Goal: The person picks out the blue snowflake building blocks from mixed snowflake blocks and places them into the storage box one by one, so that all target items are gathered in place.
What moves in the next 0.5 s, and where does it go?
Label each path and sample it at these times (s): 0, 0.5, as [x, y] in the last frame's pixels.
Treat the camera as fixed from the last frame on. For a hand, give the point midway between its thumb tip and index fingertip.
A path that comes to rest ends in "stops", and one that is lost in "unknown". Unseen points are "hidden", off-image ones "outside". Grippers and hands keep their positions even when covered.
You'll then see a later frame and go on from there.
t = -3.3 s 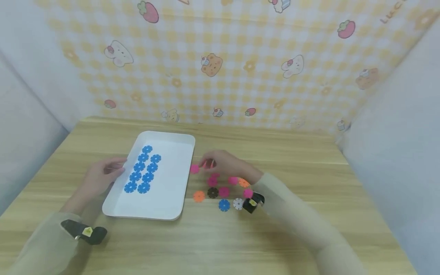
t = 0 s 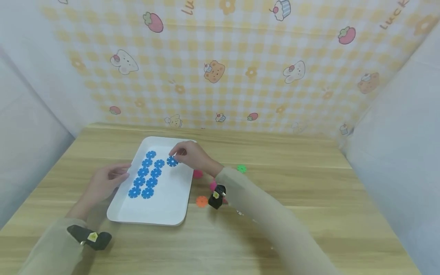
blue snowflake block: [172, 161] [161, 154]
right hand: [169, 157] [161, 151]

